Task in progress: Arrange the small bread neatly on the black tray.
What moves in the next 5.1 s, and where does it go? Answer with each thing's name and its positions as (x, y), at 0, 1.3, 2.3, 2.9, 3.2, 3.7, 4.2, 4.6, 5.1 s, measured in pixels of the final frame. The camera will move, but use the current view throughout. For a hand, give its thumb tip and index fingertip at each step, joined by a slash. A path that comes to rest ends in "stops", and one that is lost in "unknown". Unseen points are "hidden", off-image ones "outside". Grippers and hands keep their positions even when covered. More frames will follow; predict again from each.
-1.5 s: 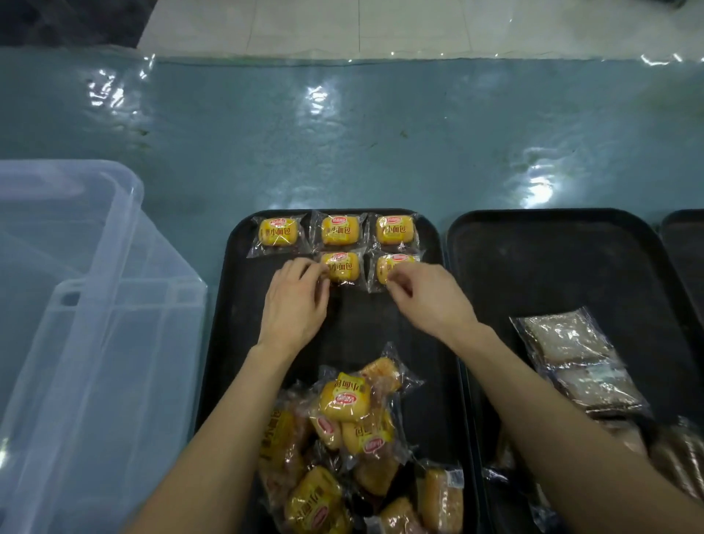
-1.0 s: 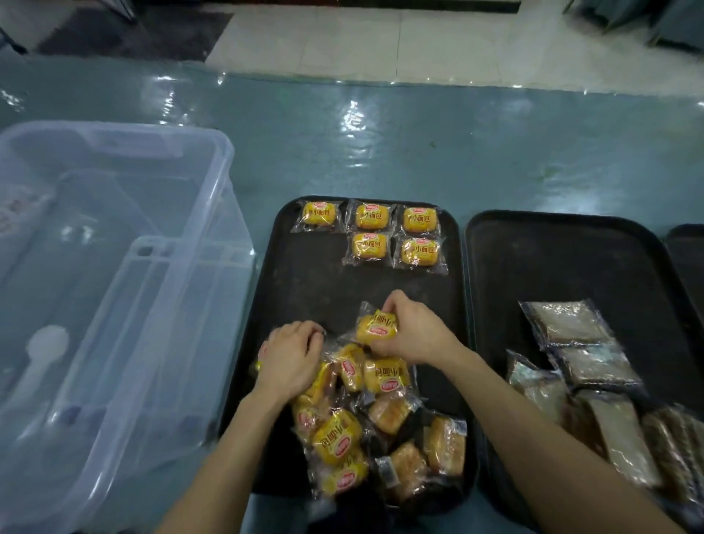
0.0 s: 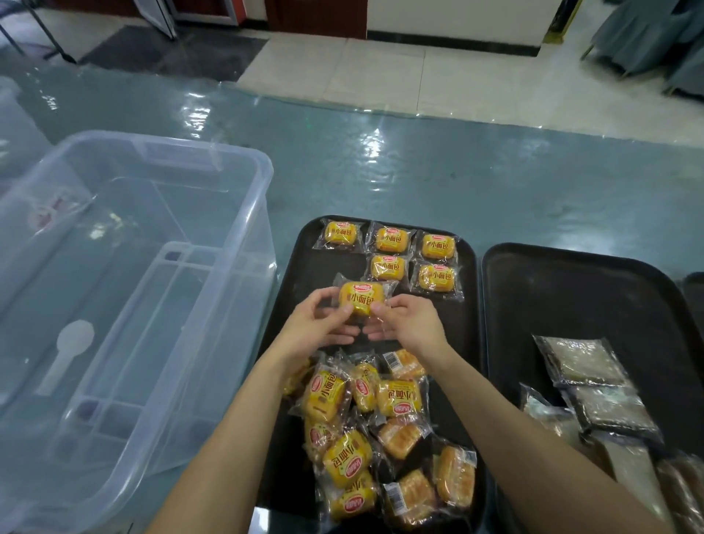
yellow wrapped small bread: (361, 297) (337, 259) stops
yellow wrapped small bread: (326, 394) (326, 394) (365, 324) (338, 303) (321, 292) (324, 285) (326, 288) stops
left hand: (350, 308)/(346, 295) (332, 268)/(314, 269) (318, 331)/(314, 327) (332, 317)/(331, 316) (320, 301)/(310, 302) (323, 299)/(294, 289) (339, 307)/(330, 283) (342, 294)/(329, 278) (353, 269)/(334, 249)
right hand: (374, 307)/(377, 313) (369, 330)/(368, 310) (389, 320)/(390, 323) (345, 323)/(362, 293) (369, 330)/(377, 306) (373, 337)/(379, 315) (371, 340)/(378, 313) (371, 338)/(375, 320) (351, 232)/(351, 216)

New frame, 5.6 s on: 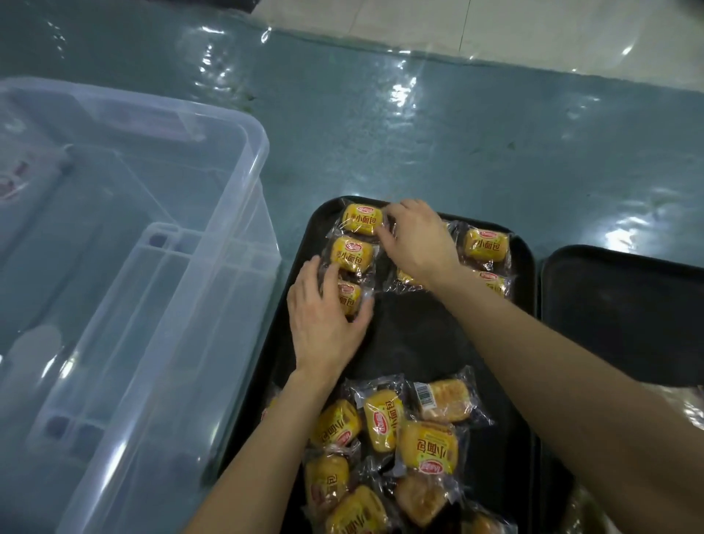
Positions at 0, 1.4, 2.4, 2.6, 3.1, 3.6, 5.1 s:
yellow wrapped small bread: (445, 400) (442, 384) (419, 352) (428, 342) (415, 322) stops
yellow wrapped small bread: (428, 447) (428, 447) (428, 447) (428, 447) (428, 447) (428, 447) (438, 436)
left hand: (369, 294)/(332, 261) (424, 356)/(424, 358) (401, 367)/(396, 335) (404, 357)/(386, 319) (392, 325)/(383, 308) (387, 323)/(414, 278) (403, 351)/(435, 317)
right hand: (383, 223)/(390, 215) (450, 402)/(439, 370) (425, 369)/(425, 361) (434, 353)/(432, 355) (426, 337)/(430, 335) (435, 285)/(440, 249) (426, 440)/(443, 392)

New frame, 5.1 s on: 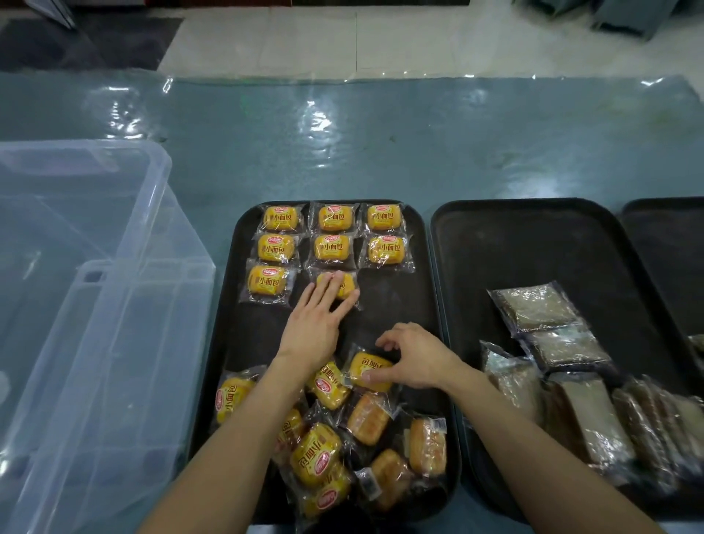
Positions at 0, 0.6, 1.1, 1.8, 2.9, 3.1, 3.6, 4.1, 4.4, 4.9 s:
yellow wrapped small bread: (371, 370) (388, 328) (376, 306) (388, 310) (389, 289) stops
yellow wrapped small bread: (329, 384) (329, 384) (329, 384) (329, 384) (329, 384) (329, 384) (329, 384) (324, 378) (334, 377) (373, 337)
left hand: (337, 317)/(354, 281) (361, 314)/(356, 327) (357, 306)/(358, 306) (379, 325)/(364, 307) (361, 266)/(347, 235) (360, 237)/(347, 211) (354, 241)/(346, 213) (299, 378)/(292, 348) (289, 385)/(281, 358) (278, 334)/(267, 315)
right hand: (363, 375)/(375, 341) (374, 349)/(390, 304) (399, 305)/(393, 311) (385, 330)/(385, 325) (387, 309)/(423, 297) (395, 299)/(425, 282) (414, 301)/(424, 290) (313, 405)/(346, 367) (326, 401)/(346, 353) (370, 319)/(378, 315)

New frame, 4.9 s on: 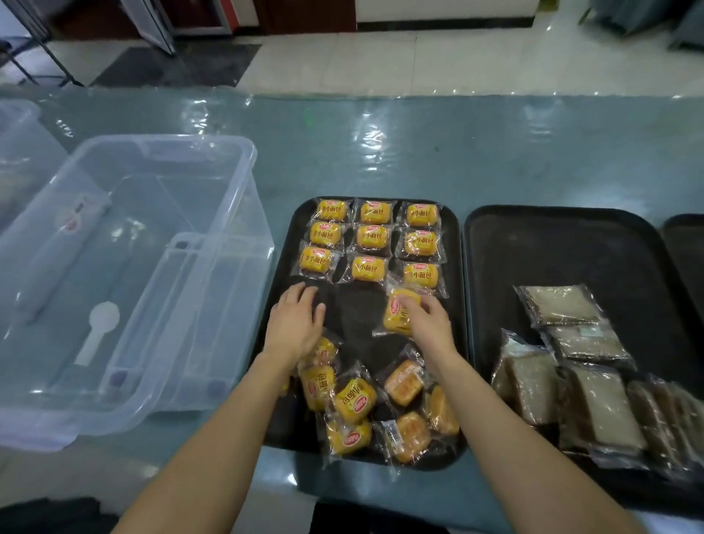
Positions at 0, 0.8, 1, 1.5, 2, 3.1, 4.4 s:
yellow wrapped small bread: (401, 310) (391, 315) (399, 306) (415, 306) stops
yellow wrapped small bread: (404, 382) (404, 382) (404, 382) (404, 382) (404, 382) (368, 301) (368, 310)
left hand: (321, 302)/(313, 287) (327, 289)/(320, 258) (356, 317)/(355, 293) (406, 316)/(404, 313) (411, 324)/(396, 325) (347, 286)/(364, 314) (351, 322)/(348, 321)
right hand: (400, 294)/(408, 294) (398, 329)/(411, 317) (407, 325)/(416, 312) (423, 328)/(432, 311) (431, 325)/(441, 323) (381, 318)/(389, 302) (384, 327)/(397, 309)

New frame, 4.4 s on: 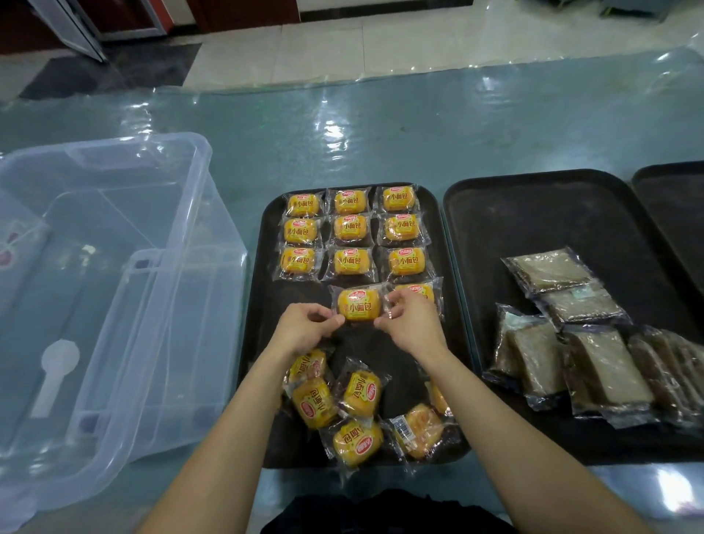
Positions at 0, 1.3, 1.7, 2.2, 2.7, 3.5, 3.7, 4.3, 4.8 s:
yellow wrapped small bread: (308, 366) (308, 366) (308, 366) (308, 366) (308, 366) (280, 314) (275, 316) (294, 299) (295, 298)
yellow wrapped small bread: (264, 384) (264, 384) (264, 384) (264, 384) (278, 412) (288, 408) stops
yellow wrapped small bread: (315, 402) (315, 402) (315, 402) (315, 402) (356, 385) (376, 391) stops
left hand: (342, 320)/(338, 320) (335, 284)/(337, 263) (354, 311)/(355, 280) (279, 335)/(292, 324) (278, 372)/(279, 364) (267, 317)/(272, 327) (269, 325)/(267, 333) (282, 315)/(275, 315) (282, 309)/(264, 302)
right hand: (377, 320)/(388, 299) (380, 264)/(371, 255) (399, 279)/(396, 275) (335, 361)/(348, 335) (349, 384)/(351, 350) (291, 336)/(307, 333) (287, 327)/(290, 334) (316, 313)/(317, 318) (319, 288)/(325, 289)

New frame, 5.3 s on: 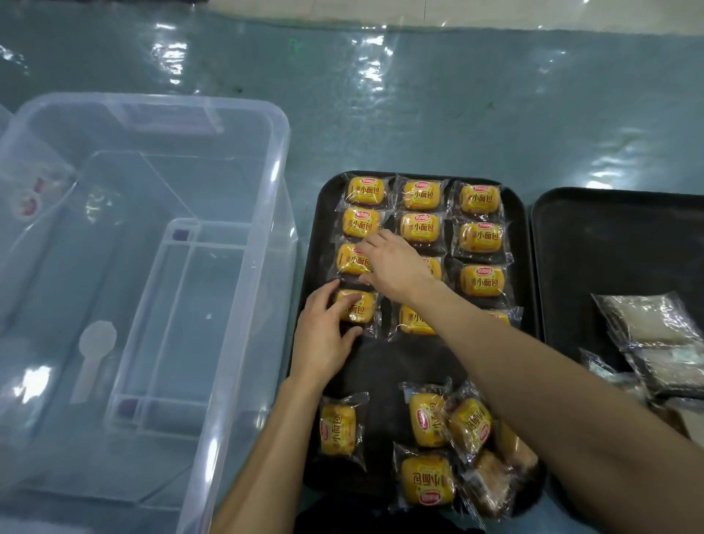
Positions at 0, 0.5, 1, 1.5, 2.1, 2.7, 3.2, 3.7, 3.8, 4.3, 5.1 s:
yellow wrapped small bread: (338, 428) (338, 428) (338, 428) (338, 428) (357, 418) (412, 367) (370, 366) (346, 348) (349, 347) (351, 351) (346, 352)
yellow wrapped small bread: (470, 425) (470, 425) (470, 425) (470, 425) (470, 425) (470, 425) (470, 425) (470, 425) (470, 425) (485, 445) (508, 475)
left hand: (361, 327)/(357, 291) (359, 323)/(360, 287) (364, 347)/(375, 296) (333, 365)/(344, 354) (355, 379)/(356, 383) (412, 398)/(385, 355) (358, 382)/(338, 379) (334, 359)/(317, 357) (337, 358)/(318, 356) (345, 373)/(344, 339) (428, 389)/(418, 366)
right hand: (360, 273)/(359, 239) (383, 266)/(385, 241) (436, 355)/(436, 349) (391, 406)/(409, 369) (360, 399)/(377, 382) (434, 386)/(434, 368) (384, 390)/(395, 392) (360, 367)/(370, 377) (363, 367)/(373, 377) (411, 360)/(415, 353) (452, 428)/(479, 370)

